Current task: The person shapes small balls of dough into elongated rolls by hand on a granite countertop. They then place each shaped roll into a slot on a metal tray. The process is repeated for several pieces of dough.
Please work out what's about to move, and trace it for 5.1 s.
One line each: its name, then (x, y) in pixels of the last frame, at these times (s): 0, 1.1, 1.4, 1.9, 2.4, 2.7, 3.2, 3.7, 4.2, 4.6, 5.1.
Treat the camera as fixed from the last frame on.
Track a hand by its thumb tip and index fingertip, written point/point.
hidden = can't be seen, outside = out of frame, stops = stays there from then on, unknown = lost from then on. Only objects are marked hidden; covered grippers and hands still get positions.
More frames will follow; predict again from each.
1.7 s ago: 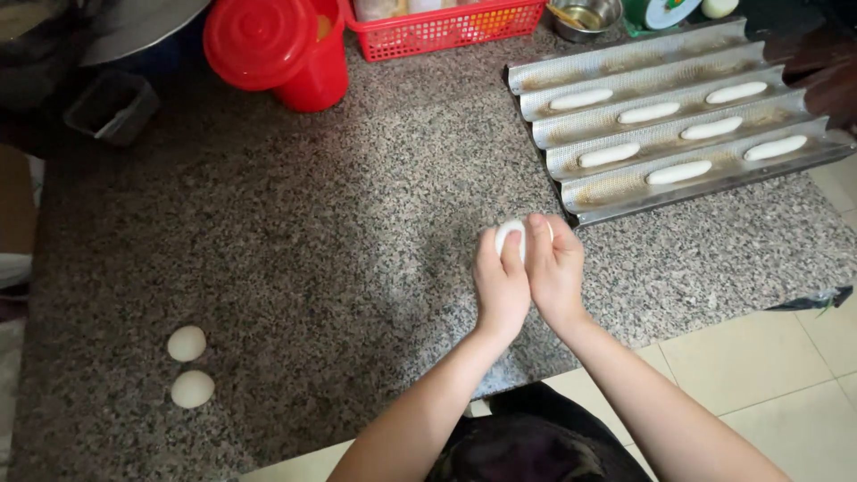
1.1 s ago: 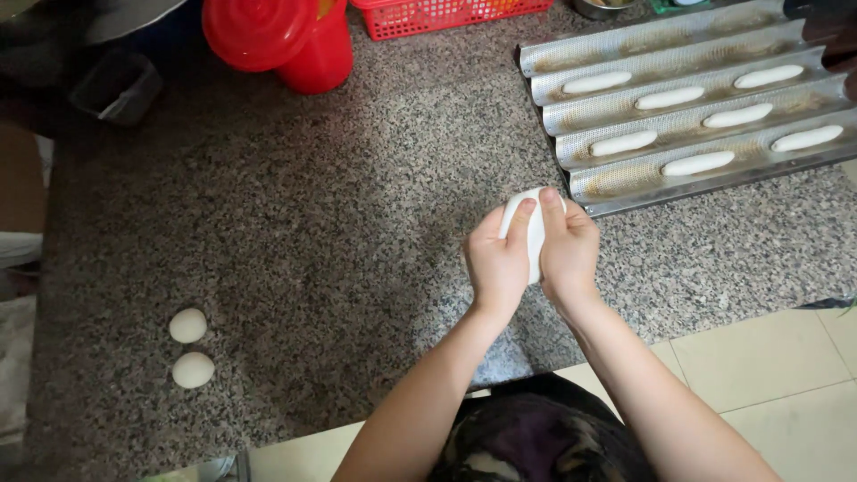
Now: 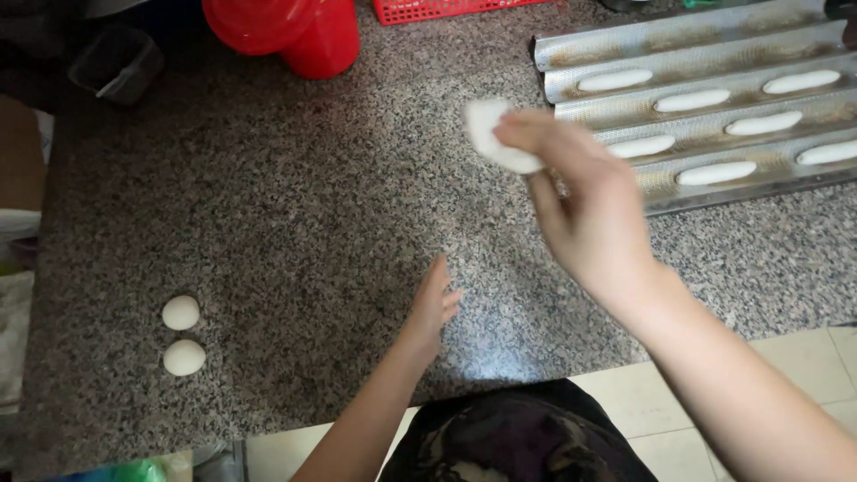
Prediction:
white dough piece: (498, 134) hidden hidden (467, 254) (467, 258) (469, 258) (473, 263) (469, 262) (472, 271) stops
left hand: (442, 256)/(440, 258) (474, 261)/(465, 236) (478, 271)/(469, 247) (481, 287)/(466, 258) (486, 293)/(475, 261) (479, 291)/(472, 266) (485, 294)/(477, 273) (482, 289)/(473, 260) (485, 300)/(473, 274) (493, 314)/(481, 282) (492, 310)/(479, 276)
right hand: (531, 178)/(503, 146) (482, 265)/(472, 239) (486, 268)/(471, 244) (492, 276)/(477, 258) (495, 283)/(479, 260) (490, 277)/(476, 264) (495, 288)/(481, 275) (496, 285)/(479, 261) (501, 286)/(483, 274) (501, 311)/(487, 281) (502, 308)/(485, 273)

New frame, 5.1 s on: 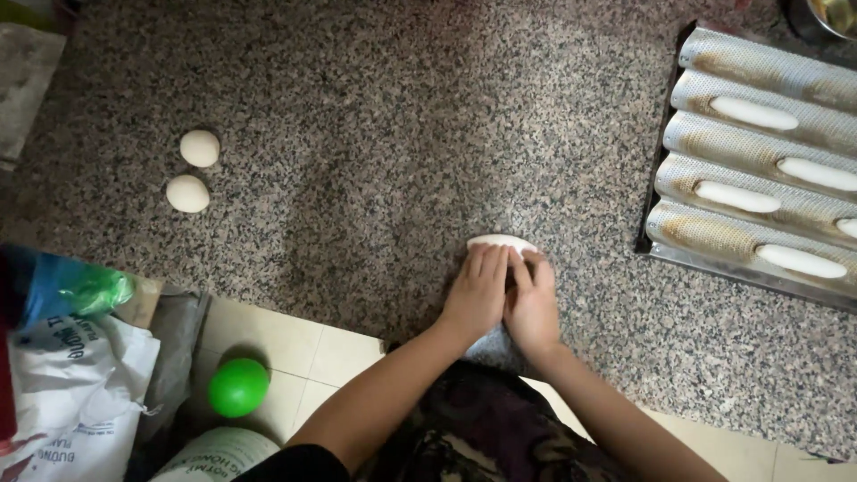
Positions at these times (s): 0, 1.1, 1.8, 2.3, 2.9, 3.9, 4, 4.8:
white dough piece: (502, 244) (499, 250) (499, 258) hidden hidden (502, 238) (501, 243) (493, 290)
left hand: (501, 286)/(505, 249) (491, 297)/(497, 265) (491, 298)/(499, 274) (518, 285)/(496, 241) (519, 258)/(504, 210) (523, 225)/(500, 161) (516, 243)/(501, 183) (513, 356)/(504, 274)
right hand: (510, 288)/(511, 248) (509, 294)/(507, 260) (502, 306)/(502, 271) (502, 275)/(498, 239) (503, 234)/(505, 200) (494, 210)/(507, 162) (493, 228)/(505, 183) (489, 310)/(494, 273)

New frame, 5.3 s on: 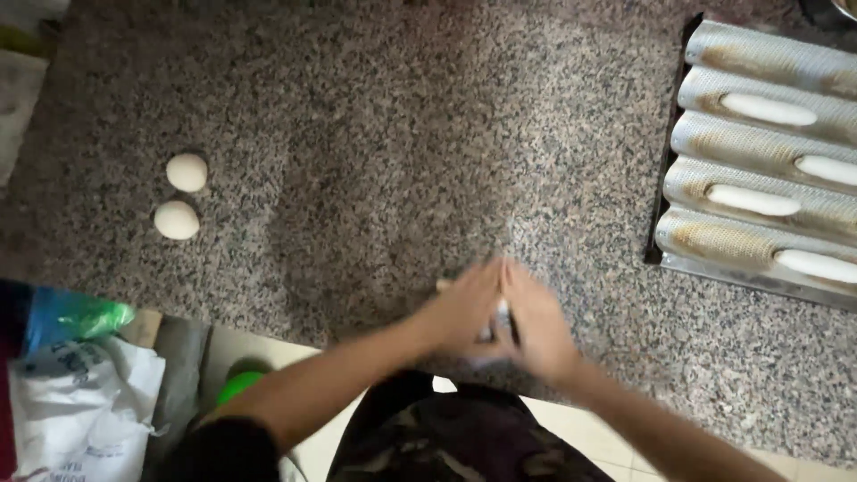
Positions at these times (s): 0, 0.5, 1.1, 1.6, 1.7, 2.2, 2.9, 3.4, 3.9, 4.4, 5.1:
white dough piece: (499, 305) (494, 339) (573, 332) (856, 262) outside outside outside outside stops
white dough piece: (175, 220) (175, 220) (175, 220) (175, 220) (175, 220) (175, 220) (175, 220) (175, 220) (183, 213) (235, 210) (567, 289)
left hand: (499, 342)/(513, 275) (467, 351)/(479, 323) (546, 352)/(544, 332) (828, 265)/(829, 242) (854, 237)/outside (849, 146)/(856, 133) (807, 136)/(823, 134) (532, 170)/(540, 148) (177, 216)/(185, 229) (263, 205)/(251, 201) (550, 275)/(542, 271)
right hand: (494, 308)/(500, 264) (505, 355)/(511, 328) (591, 352)/(585, 322) outside/(856, 250) outside outside outside (826, 214)/(815, 208) (623, 225)/(614, 229) (544, 260)/(529, 243) (549, 226)/(540, 244)

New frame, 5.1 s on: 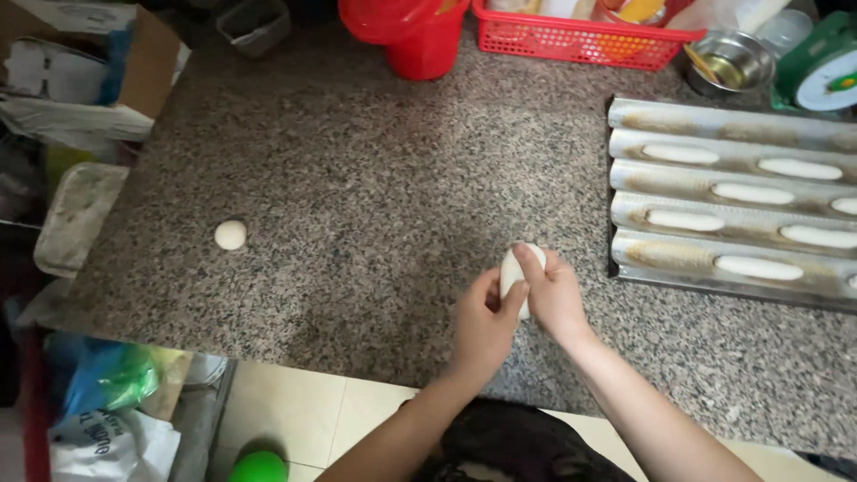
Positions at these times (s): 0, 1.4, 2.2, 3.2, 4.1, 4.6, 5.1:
white dough piece: (521, 274) (537, 274) (541, 194) (485, 263) (481, 270) (480, 272) (487, 271)
left hand: (517, 279)/(513, 281) (503, 235)/(517, 256) (450, 310)/(452, 310) (484, 296)/(488, 277) (474, 300)/(481, 286) (476, 303)/(482, 286) (473, 296)/(488, 275)
right hand: (518, 250)/(514, 267) (575, 238)/(555, 263) (522, 235)/(520, 228) (501, 308)/(494, 284) (496, 309)/(490, 286) (491, 314)/(488, 286) (497, 289)/(497, 270)

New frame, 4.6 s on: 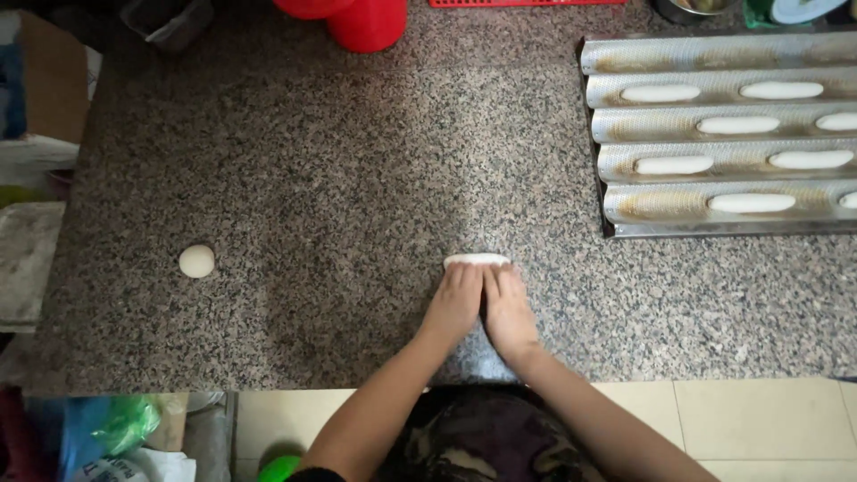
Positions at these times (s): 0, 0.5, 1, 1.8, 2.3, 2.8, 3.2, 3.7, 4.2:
white dough piece: (477, 261) (478, 262) (472, 267) (476, 274) (477, 279) (476, 280) (474, 286) (476, 302) (478, 318)
left hand: (475, 288)/(478, 268) (471, 283)/(483, 258) (469, 293)/(474, 276) (469, 305)/(475, 277) (470, 315)/(475, 285) (473, 316)/(478, 289) (469, 317)/(473, 303) (492, 367)/(472, 303) (496, 340)/(471, 278)
right hand: (492, 295)/(484, 267) (494, 271)/(491, 250) (498, 299)/(481, 280) (492, 308)/(486, 272) (488, 316)/(481, 287) (487, 322)/(483, 290) (494, 308)/(483, 297) (470, 349)/(470, 311) (465, 333)/(478, 292)

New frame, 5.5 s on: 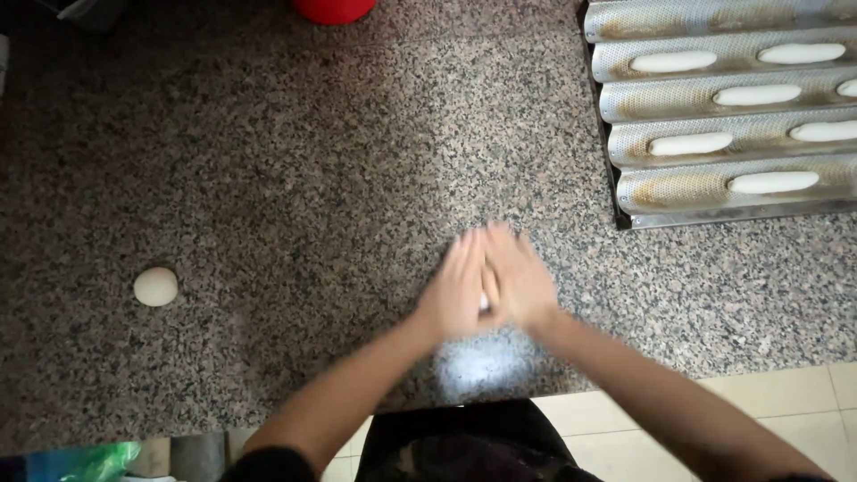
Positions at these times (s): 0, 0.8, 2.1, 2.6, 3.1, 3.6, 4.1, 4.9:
white dough piece: (483, 300) (491, 349) (740, 20) (695, 27) (711, 12) stops
white dough piece: (155, 285) (155, 285) (155, 285) (155, 285) (155, 285) (155, 285) (158, 277) (515, 272)
left hand: (509, 308)/(484, 243) (461, 365)/(474, 322) (711, 38)/(708, 21) (653, 46)/(654, 29) (599, 74)/(595, 58) (292, 227)/(282, 222) (153, 265)/(149, 283) (520, 249)/(495, 226)
right hand: (472, 290)/(478, 234) (510, 360)/(505, 329) (760, 29)/(754, 7) (727, 36)/(717, 18) (780, 36)/(774, 23) (681, 133)/(668, 124) (561, 210)/(547, 202) (511, 204)/(499, 235)

